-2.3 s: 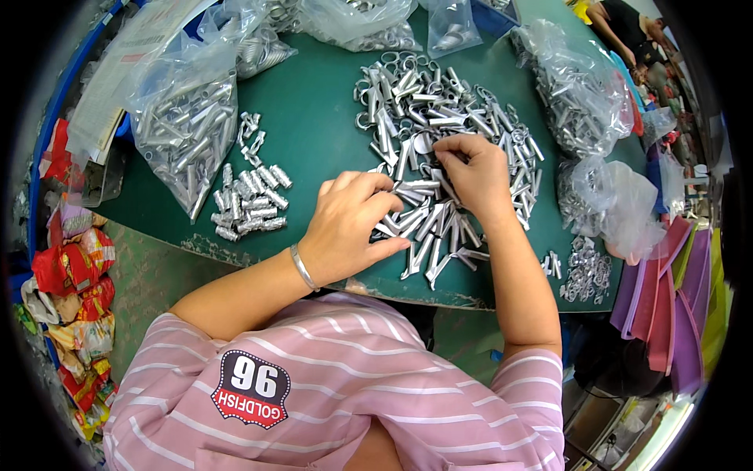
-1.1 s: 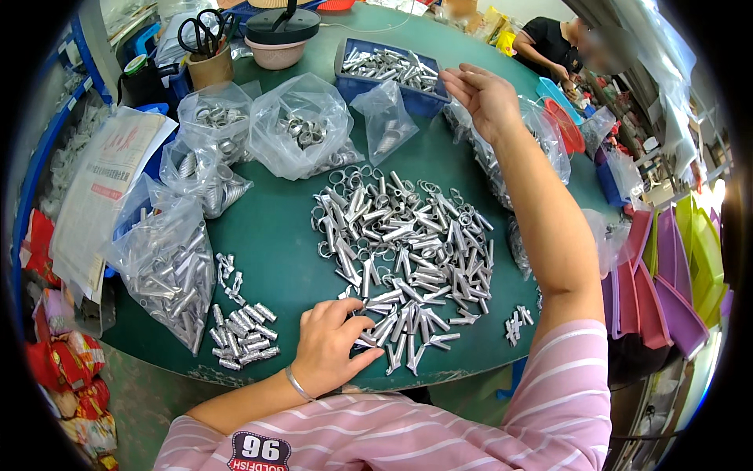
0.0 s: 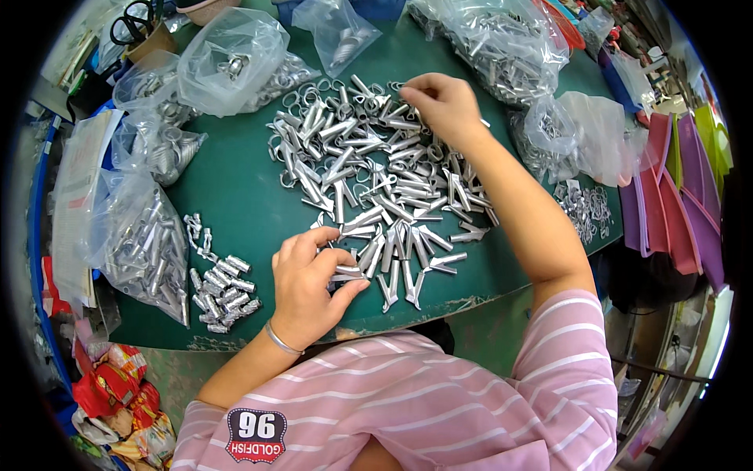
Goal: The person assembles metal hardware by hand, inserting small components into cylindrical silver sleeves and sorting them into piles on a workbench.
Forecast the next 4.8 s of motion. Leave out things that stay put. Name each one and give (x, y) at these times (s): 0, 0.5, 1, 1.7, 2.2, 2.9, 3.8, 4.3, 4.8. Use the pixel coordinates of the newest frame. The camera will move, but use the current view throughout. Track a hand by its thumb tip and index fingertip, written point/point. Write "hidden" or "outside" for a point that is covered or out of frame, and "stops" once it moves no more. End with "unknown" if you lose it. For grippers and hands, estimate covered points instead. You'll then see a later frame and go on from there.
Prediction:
small metal ring clip: (398, 89) (525, 183) (607, 228) (600, 229) hidden hidden hidden hidden hidden
left hand: (358, 286)/(346, 265) (356, 285)/(347, 265) (341, 278)/(330, 261) (343, 276)/(330, 262) (342, 276)/(332, 260) outside/(616, 456) (253, 104)/(261, 72) (155, 81)/(144, 82) (180, 94)/(168, 84)
right hand: (403, 94)/(406, 94) (536, 177)/(519, 174) (612, 228)/(613, 225) (603, 236)/(603, 231) (521, 211)/(524, 201) (428, 149)/(435, 142) (436, 242)/(422, 234) (469, 256)/(464, 247) (419, 254)/(417, 235)

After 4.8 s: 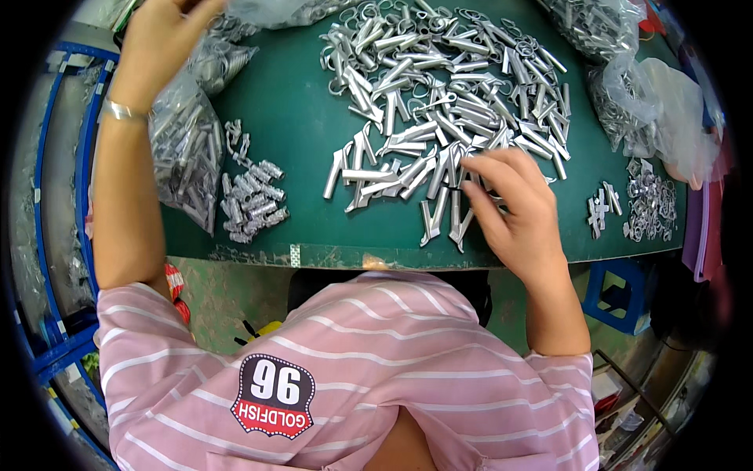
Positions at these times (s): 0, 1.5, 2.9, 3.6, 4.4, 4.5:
silver Y-shaped sleeve: (459, 224) (432, 196) (447, 211) hidden hidden hidden
left hand: (220, 4)/outside (408, 198)/(416, 179) (413, 216)/(418, 195) (118, 78)/(115, 91) (125, 101)/(121, 102) (127, 102)/(122, 103)
right hand: (473, 188)/(473, 163) (419, 212)/(432, 186) (439, 205)/(435, 188) (466, 197)/(467, 186) (447, 109)/(433, 102) (447, 109)/(434, 104)

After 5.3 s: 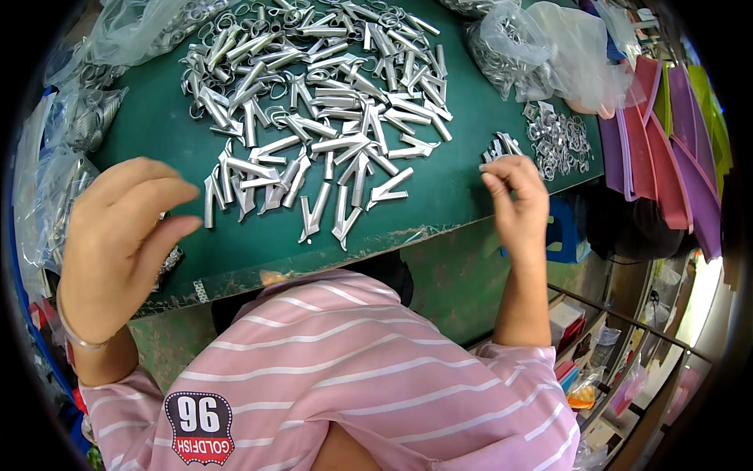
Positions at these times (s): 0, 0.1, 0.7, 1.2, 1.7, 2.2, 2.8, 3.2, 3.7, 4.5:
thin metal eye pin: (484, 168) (460, 174) stops
silver Y-shaped sleeve: (345, 220) (345, 220) (344, 197) (349, 166) (413, 191) (394, 189) (362, 211) stops
silver Y-shaped sleeve: (389, 188) (389, 188) (387, 189) (416, 192) (448, 173) (433, 180) (367, 207) (385, 203) stops
silver Y-shaped sleeve: hidden hidden hidden hidden hidden hidden hidden (385, 155) (397, 148) (329, 192)
left hand: (183, 227)/(179, 199) (246, 240)/(255, 197) (327, 233)/(335, 218) (305, 169)/(311, 157) (405, 168)/(406, 161) (376, 177)/(382, 173) (300, 242)/(290, 220) (281, 212)/(279, 205) (281, 216)/(281, 209) (291, 175)/(325, 171)
right hand: (490, 174)/(491, 167) (469, 182)/(471, 174) (396, 205)/(398, 189) (426, 204)/(435, 199) (458, 187)/(464, 184) (441, 189)/(448, 184) (356, 168)/(365, 151) (402, 163)/(406, 148) (409, 156)/(411, 141) (326, 215)/(364, 156)

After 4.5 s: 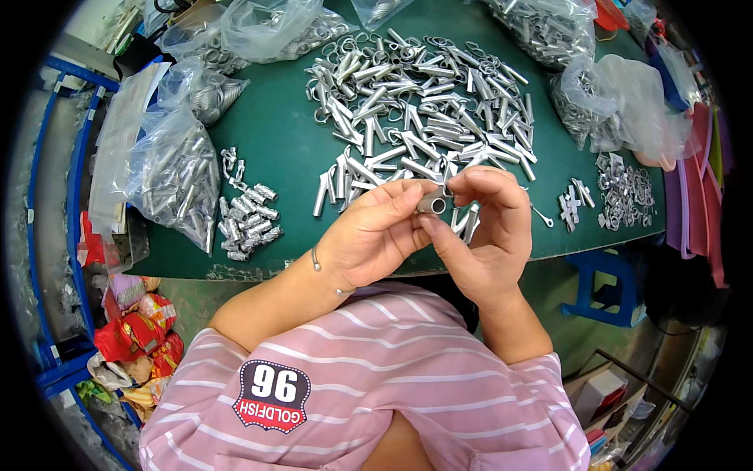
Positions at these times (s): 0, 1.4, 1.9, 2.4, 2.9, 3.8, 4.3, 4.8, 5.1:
silver Y-shaped sleeve: (434, 203) (431, 213) (389, 191) hidden hidden hidden hidden hidden hidden
silver metal ring: hidden hidden hidden hidden hidden hidden (324, 116) (355, 44) hidden
left hand: (404, 184)/(432, 186) (423, 221)/(431, 193) (379, 187)/(383, 168) (142, 145)/(141, 156) (143, 137)/(136, 137) (339, 211)/(335, 192) (351, 206)/(344, 189) (357, 202)/(349, 191) (356, 207)/(350, 192)
right hand: (428, 221)/(470, 175) (463, 204)/(449, 192) (439, 215)/(439, 212) (472, 196)/(468, 192) (382, 197)/(376, 179) (374, 133)/(383, 128) (331, 124)/(329, 110) (348, 37)/(343, 37) outside

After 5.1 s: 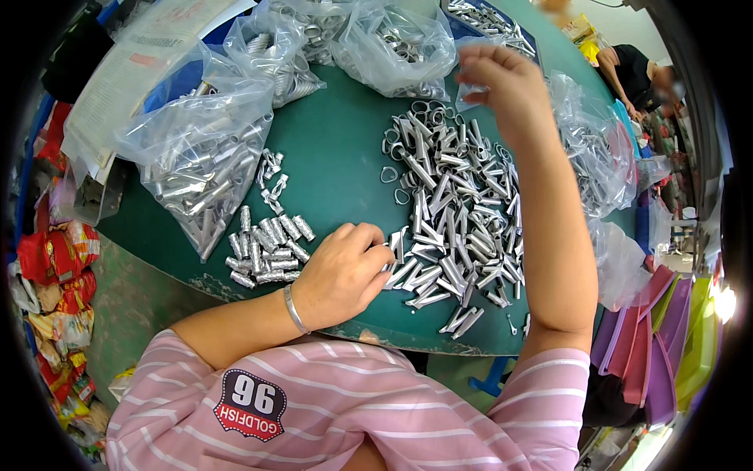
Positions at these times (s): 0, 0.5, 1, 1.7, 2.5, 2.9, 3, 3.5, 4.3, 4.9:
small stack of metal rings: hidden (437, 117) (442, 127) (442, 110) (435, 118) (382, 263) (383, 284) (372, 128) hidden hidden
left hand: (383, 275)/(386, 261) (382, 279)/(388, 263) (383, 283)/(390, 265) (383, 282)/(390, 264) (383, 281)/(389, 263) (373, 209)/(419, 239) (388, 230)/(418, 256) (364, 102)/(376, 89) (312, 3)/outside outside
right hand: (461, 63)/(455, 58) (446, 122)/(440, 115) (439, 130)/(443, 117) (438, 113)/(446, 110) (436, 121)/(436, 111) (428, 249)/(411, 248) (447, 234)/(432, 219) (476, 190)/(475, 180) (485, 191)/(491, 173) (470, 155)/(475, 151)

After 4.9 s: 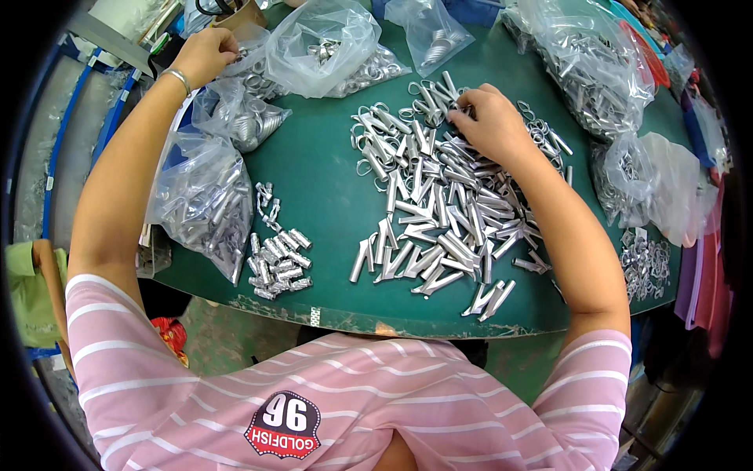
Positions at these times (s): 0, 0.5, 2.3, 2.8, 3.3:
silver metal ring: hidden hidden (509, 155) (481, 159) hidden
left hand: (233, 51)/(229, 47) (427, 118)/(428, 108) unknown
right hand: (456, 116)/(463, 110) (492, 147)/(477, 142) (515, 164)/(511, 153) (489, 170)/(494, 166) (352, 26)/(349, 10)

